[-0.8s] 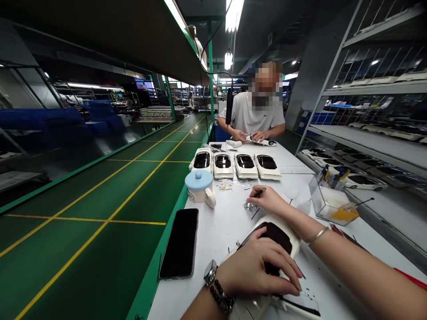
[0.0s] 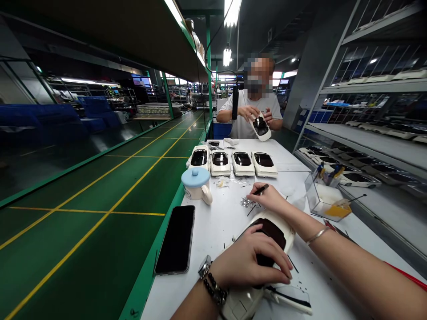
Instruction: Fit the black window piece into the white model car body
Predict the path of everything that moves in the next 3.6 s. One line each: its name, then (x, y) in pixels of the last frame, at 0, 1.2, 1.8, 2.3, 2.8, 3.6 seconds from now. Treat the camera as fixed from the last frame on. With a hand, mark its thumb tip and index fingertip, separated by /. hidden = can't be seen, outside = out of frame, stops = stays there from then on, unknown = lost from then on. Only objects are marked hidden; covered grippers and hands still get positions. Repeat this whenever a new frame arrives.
black metal tweezers: (261, 191) (372, 251) outside outside outside (377, 303)
tiny silver part: hidden (290, 232) (292, 258) (291, 257) (291, 256) (287, 251)
left hand: (293, 285)/(291, 284) (296, 265)/(297, 269) (292, 262)/(291, 264) (287, 257)/(287, 263) (286, 258)/(286, 264) (287, 256)/(286, 258)
right hand: (247, 196)/(253, 197) (318, 231)/(344, 247) (328, 277)/(362, 310) (320, 279)/(353, 310) (319, 281)/(354, 311) (328, 276)/(345, 282)

